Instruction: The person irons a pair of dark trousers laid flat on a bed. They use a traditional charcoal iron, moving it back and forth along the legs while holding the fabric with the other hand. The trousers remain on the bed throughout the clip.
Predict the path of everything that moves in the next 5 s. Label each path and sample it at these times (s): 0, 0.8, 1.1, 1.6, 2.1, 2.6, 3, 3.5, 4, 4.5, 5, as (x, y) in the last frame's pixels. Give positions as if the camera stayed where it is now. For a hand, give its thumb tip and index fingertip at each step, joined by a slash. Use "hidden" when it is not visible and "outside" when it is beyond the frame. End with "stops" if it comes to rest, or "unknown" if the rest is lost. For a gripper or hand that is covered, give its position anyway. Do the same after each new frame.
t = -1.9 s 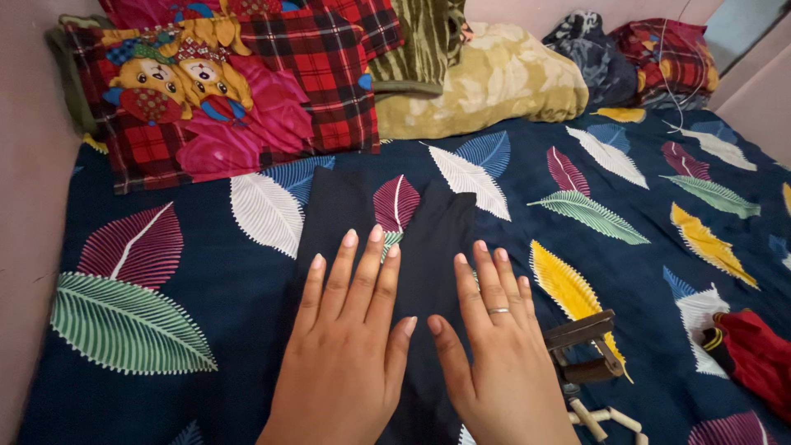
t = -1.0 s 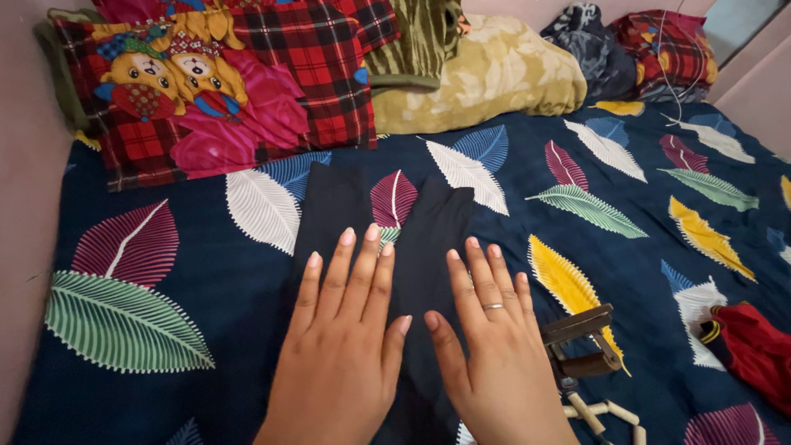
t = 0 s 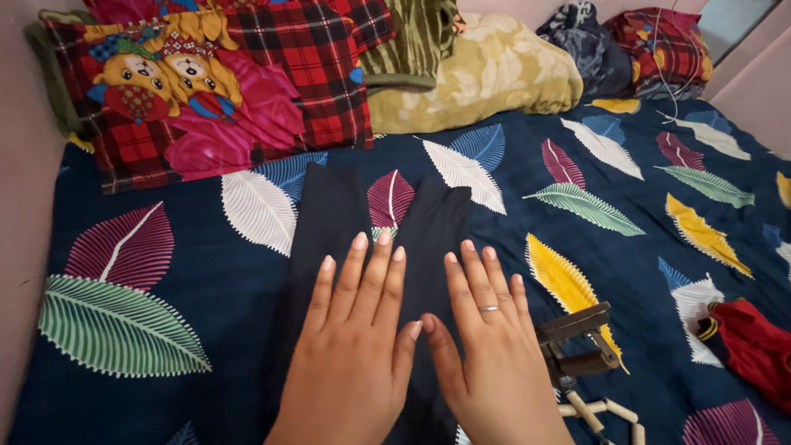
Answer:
dark metal clothes iron: (577, 340) (577, 340) (577, 340) (577, 340) (568, 348) (568, 342) (551, 320) (448, 328) (426, 325) (429, 275) (428, 301)
left hand: (417, 322)/(396, 252) (463, 341)/(452, 282) (494, 340)/(486, 283) (528, 349)/(517, 295) (533, 365)/(523, 311) (496, 354)/(485, 303) (442, 340)/(426, 297) (391, 344)/(372, 307) (387, 340)/(364, 306) (394, 342)/(375, 311) (394, 337)/(380, 304)
right hand: (432, 322)/(456, 260) (473, 331)/(494, 281) (503, 332)/(521, 283) (583, 357)/(639, 315) (571, 373)/(592, 374) (581, 352)/(586, 351) (559, 310)/(567, 314) (447, 289)/(462, 295) (424, 291)/(435, 289) (428, 239)/(444, 246) (430, 262)/(445, 265)

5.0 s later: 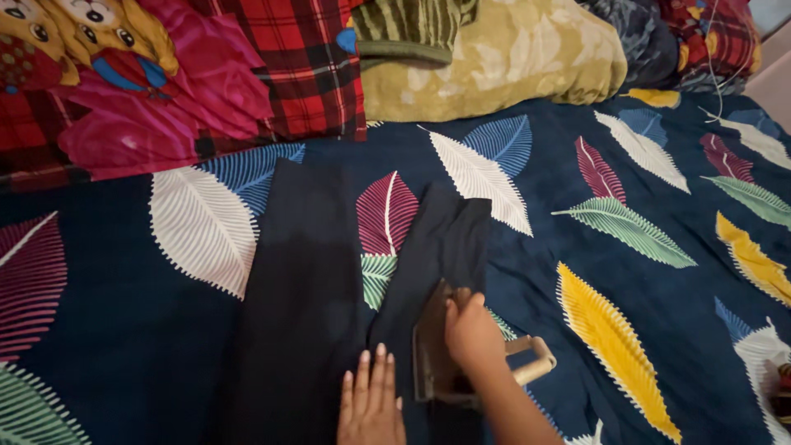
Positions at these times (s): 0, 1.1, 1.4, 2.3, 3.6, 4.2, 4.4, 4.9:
dark metal clothes iron: (445, 347) (475, 304) (478, 319) (479, 322) (482, 252) (489, 276) (482, 256) (483, 234)
left hand: (401, 401)/(386, 358) (408, 389)/(390, 347) (407, 390)/(391, 347) (407, 389)/(391, 348) (451, 342)/(420, 301) (435, 268)/(426, 242) (435, 233)/(435, 217) (427, 199)/(422, 204)
right hand: (451, 301)/(469, 303) (477, 264)/(496, 268) (480, 280)/(495, 279) (482, 282)/(495, 284) (483, 217)/(503, 224) (488, 244)/(496, 247) (483, 222)/(501, 228) (481, 205)/(498, 214)

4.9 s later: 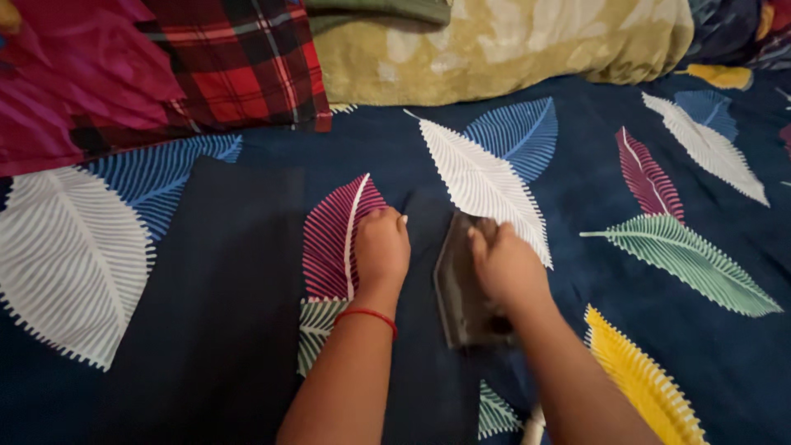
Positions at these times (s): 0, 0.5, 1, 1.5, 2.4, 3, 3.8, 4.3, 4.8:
dark metal clothes iron: (472, 282) (476, 336) (473, 287) (459, 280) (485, 345) (474, 359) (436, 292) (425, 388) (400, 356)
left hand: (404, 216)/(397, 223) (394, 214)/(391, 217) (412, 226)/(394, 215) (400, 220)/(385, 205) (414, 369)/(388, 317) (436, 392)/(383, 330) (407, 396)/(350, 326) (391, 420)/(342, 339) outside/(307, 386)
right hand: (473, 229)/(498, 240) (468, 287)/(499, 292) (474, 237)/(497, 242) (454, 230)/(476, 229) (486, 289)/(515, 294) (467, 307)/(494, 307) (423, 239)/(454, 242) (409, 338)/(442, 333) (389, 301)/(423, 302)

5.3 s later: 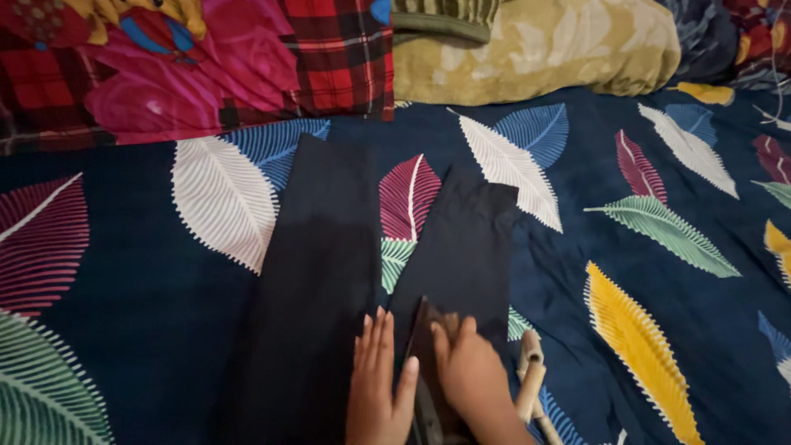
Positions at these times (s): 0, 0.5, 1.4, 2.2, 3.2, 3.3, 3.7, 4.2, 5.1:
dark metal clothes iron: (441, 371) (439, 288) (484, 353) (502, 357) (484, 326) (483, 362) (469, 404) (433, 375) (413, 375)
left hand: (412, 359)/(385, 315) (409, 381)/(368, 330) (398, 370)/(373, 328) (446, 368)/(427, 324) (444, 355)/(423, 315) (443, 352)/(423, 310) (404, 396)/(386, 345) (359, 396)/(345, 356) (349, 396)/(331, 358)
right hand: (435, 328)/(460, 335) (438, 242)/(454, 248) (491, 307)/(514, 317) (501, 317)/(523, 323) (484, 286)/(506, 290) (479, 321)/(500, 322) (460, 358)/(480, 360) (433, 325)/(457, 335) (415, 330)/(441, 340)

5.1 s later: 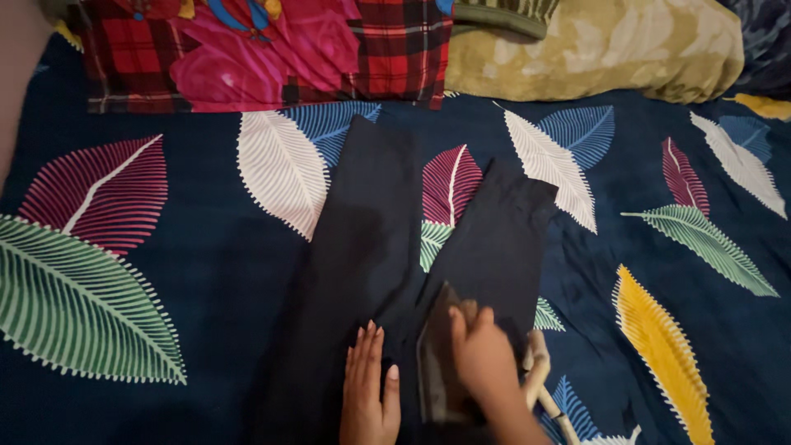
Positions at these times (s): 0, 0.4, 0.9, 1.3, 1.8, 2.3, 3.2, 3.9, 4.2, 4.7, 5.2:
dark metal clothes iron: (450, 356) (452, 365) (477, 283) (481, 328) (482, 252) (511, 308) (540, 302) (541, 232) (540, 231) (538, 219) (532, 209)
left hand: (391, 367)/(376, 331) (428, 364)/(406, 324) (450, 373)/(428, 336) (449, 367)/(427, 331) (472, 357)/(434, 314) (473, 359)/(438, 312) (494, 348)/(470, 298) (496, 227)/(489, 202) (502, 204)/(496, 190) (491, 195)/(483, 178) (502, 224)/(495, 206)
right hand: (455, 313)/(479, 326) (460, 325)/(476, 334) (479, 238)/(496, 247) (476, 284)/(497, 292) (480, 211)/(501, 220) (513, 265)/(533, 274) (539, 262)/(559, 269) (547, 193)/(565, 205) (535, 193)/(554, 203) (538, 180)/(555, 187) (533, 167)/(543, 174)

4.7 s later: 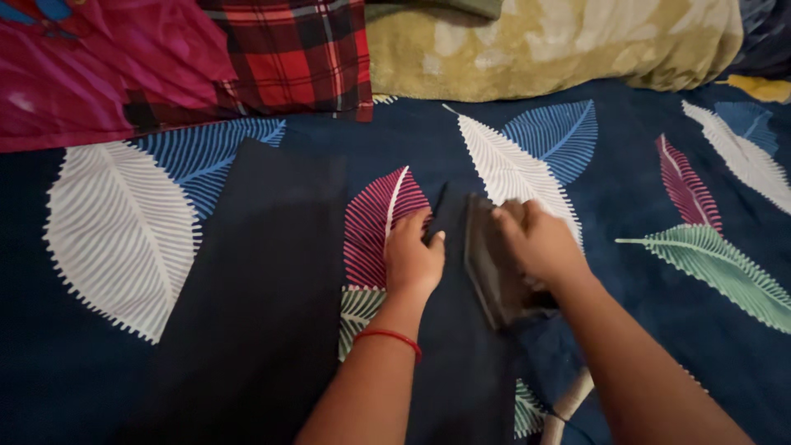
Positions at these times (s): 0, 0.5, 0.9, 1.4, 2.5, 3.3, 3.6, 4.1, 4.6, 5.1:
dark metal clothes iron: (503, 263) (495, 246) (513, 280) (523, 411) (474, 412) outside outside outside outside outside
left hand: (440, 233)/(429, 210) (453, 282)/(443, 256) (465, 364)/(443, 310) outside/(431, 413) outside outside outside outside outside outside
right hand: (499, 212)/(523, 217) (491, 193)/(506, 199) (511, 229)/(534, 236) (521, 349)/(549, 354) (479, 352)/(503, 362) (397, 412)/(431, 414) outside outside outside outside

